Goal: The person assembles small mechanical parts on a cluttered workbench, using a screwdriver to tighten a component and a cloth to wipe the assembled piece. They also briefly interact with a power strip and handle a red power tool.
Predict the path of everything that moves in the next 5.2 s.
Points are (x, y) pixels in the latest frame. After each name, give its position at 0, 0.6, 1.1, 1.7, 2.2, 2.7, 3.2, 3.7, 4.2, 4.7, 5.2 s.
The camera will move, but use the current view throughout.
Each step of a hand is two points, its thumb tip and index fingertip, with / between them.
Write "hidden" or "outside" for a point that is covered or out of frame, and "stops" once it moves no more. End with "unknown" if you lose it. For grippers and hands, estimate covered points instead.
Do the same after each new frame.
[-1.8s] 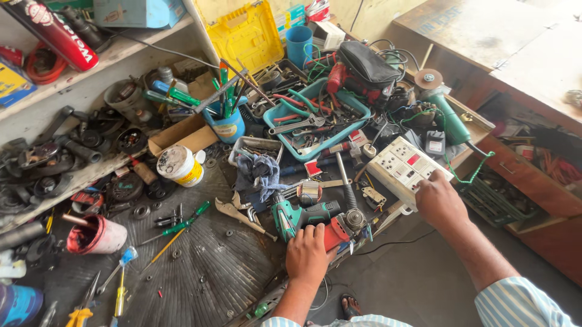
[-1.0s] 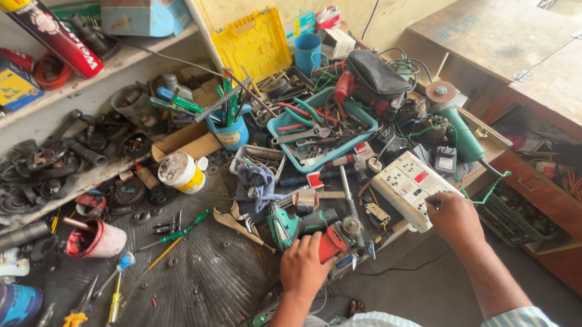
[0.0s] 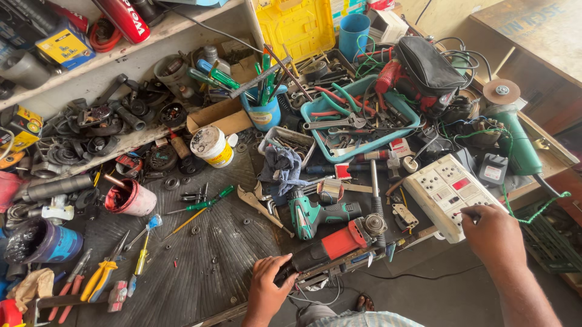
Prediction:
left hand: (298, 276)/(288, 254) (313, 274)/(295, 246) (312, 272)/(295, 246) (311, 272)/(295, 247) (312, 271)/(295, 246) (312, 272)/(295, 247) (313, 271)/(296, 246) (300, 273)/(297, 242) (297, 270)/(298, 243) stops

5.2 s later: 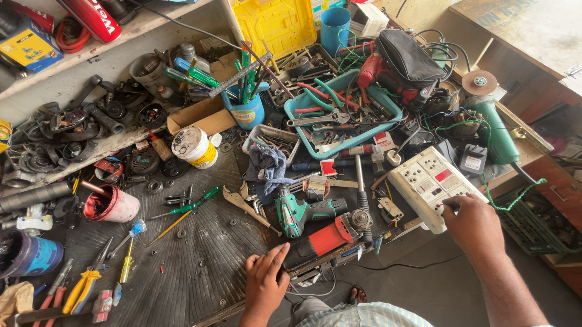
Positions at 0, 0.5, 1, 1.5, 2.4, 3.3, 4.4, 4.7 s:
red and black angle grinder: (322, 242) (321, 239) (320, 240) (321, 241) (324, 245) (340, 236) (312, 248) (313, 245)
left hand: (283, 269)/(286, 243) (282, 269)/(292, 247) (280, 267)/(289, 247) (297, 269)/(280, 244) (298, 274)/(284, 250) (347, 252)/(329, 228) (293, 277)/(265, 252) (293, 275)/(269, 255)

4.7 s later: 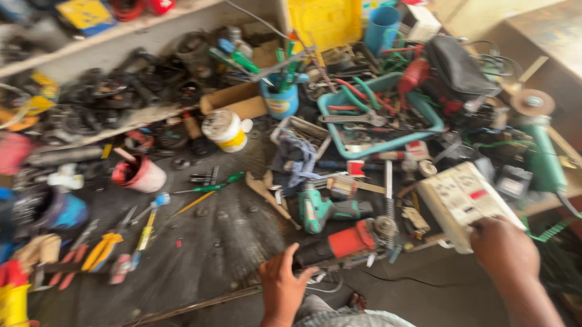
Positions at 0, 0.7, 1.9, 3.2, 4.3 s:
red and black angle grinder: (340, 244) (359, 241) (136, 285) (124, 280) (133, 274)
left hand: (315, 271)/(295, 246) (360, 266)/(348, 226) (136, 301)/(133, 271) (134, 262)/(133, 254) (144, 267)/(137, 260)
right hand: (473, 231)/(476, 226) (478, 232)/(482, 231) (225, 289)/(225, 283) (144, 278)/(152, 257) (156, 278)/(162, 246)

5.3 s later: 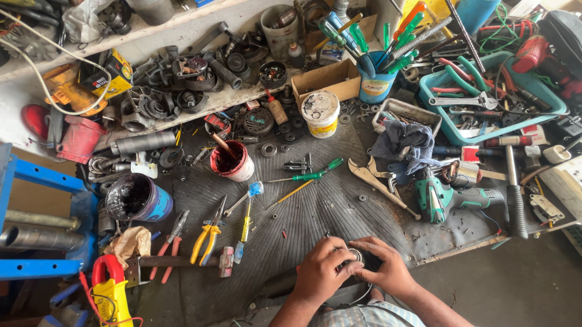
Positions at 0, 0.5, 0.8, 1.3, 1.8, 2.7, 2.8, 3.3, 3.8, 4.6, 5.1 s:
red and black angle grinder: (344, 267) (335, 268) (342, 268) (341, 273) (319, 289) (343, 269) (322, 277) (341, 269) (341, 270) (342, 272) (337, 275)
blue cloth rag: (403, 147) (403, 147) (403, 147) (403, 147) (308, 224) (340, 262) (312, 235) (334, 256) (326, 260) (321, 235) (317, 236)
left hand: (360, 266)/(351, 257) (329, 258)/(334, 239) (343, 267)/(347, 251) (344, 270)/(338, 255) (316, 248)/(304, 214) (330, 287)/(340, 282) (310, 251)/(306, 245) (362, 298)/(341, 271) (333, 256)/(316, 256) (351, 285)/(349, 267) (352, 290)/(342, 280)
right hand: (354, 273)/(352, 243) (352, 278)/(352, 247) (352, 277)/(353, 247) (390, 215)/(391, 196) (343, 246)/(335, 234) (355, 288)/(346, 247) (355, 290)/(347, 247) (358, 286)/(352, 244) (358, 288)/(350, 246) (369, 233)/(351, 221) (317, 191)/(314, 177)

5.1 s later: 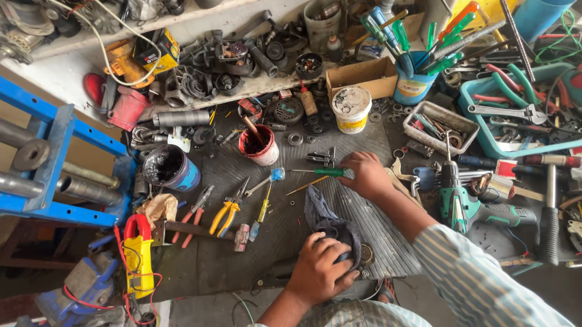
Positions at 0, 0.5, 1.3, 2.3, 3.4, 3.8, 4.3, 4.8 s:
red and black angle grinder: (344, 260) (340, 265) (331, 266) (342, 262) (326, 249) (298, 253) (330, 251) (332, 249)
blue cloth rag: (331, 225) (329, 226) (323, 227) (321, 241) (297, 246) (265, 267) (305, 237) (308, 235)
short green-handled screwdriver: (324, 172) (376, 251) (360, 273) (353, 219) stops
left hand: (356, 275)/(348, 265) (350, 268)/(340, 250) (349, 277)/(345, 238) (328, 278)/(329, 268) (337, 272)/(321, 236) (263, 253)/(256, 248) (313, 258)/(312, 237) (323, 256)/(317, 235)
right hand: (336, 179)/(335, 166) (384, 258)/(390, 238) (357, 283)/(356, 261) (366, 249)/(362, 230) (332, 240)/(341, 226) (320, 267)/(315, 233) (336, 263)/(335, 225) (339, 262)/(339, 222)

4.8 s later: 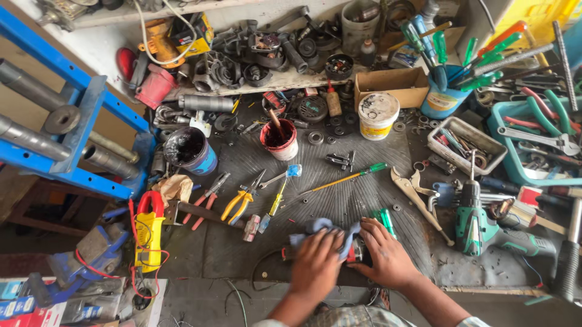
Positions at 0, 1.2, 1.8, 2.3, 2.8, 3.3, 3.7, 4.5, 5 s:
red and black angle grinder: (347, 252) (334, 257) (358, 259) (333, 252) (337, 268) (346, 258) (341, 254) (339, 235) (335, 232)
blue cloth rag: (326, 234) (290, 249) (345, 243) (288, 224) (320, 240) (336, 240) (317, 240) (314, 236) (271, 226)
left hand: (339, 257)/(336, 236) (283, 266)/(281, 252) (329, 260)/(324, 252) (295, 227)/(285, 218) (313, 268)/(326, 250) (355, 274)/(346, 240) (344, 285)/(323, 255) (300, 243)/(311, 232) (266, 212)/(265, 204)
right hand: (353, 266)/(358, 226) (360, 278)/(379, 227) (370, 271)/(368, 236) (365, 256)/(364, 234) (352, 266)/(352, 240) (359, 272)/(369, 236) (358, 276)/(369, 240) (358, 256)/(374, 220) (362, 252)/(373, 226)

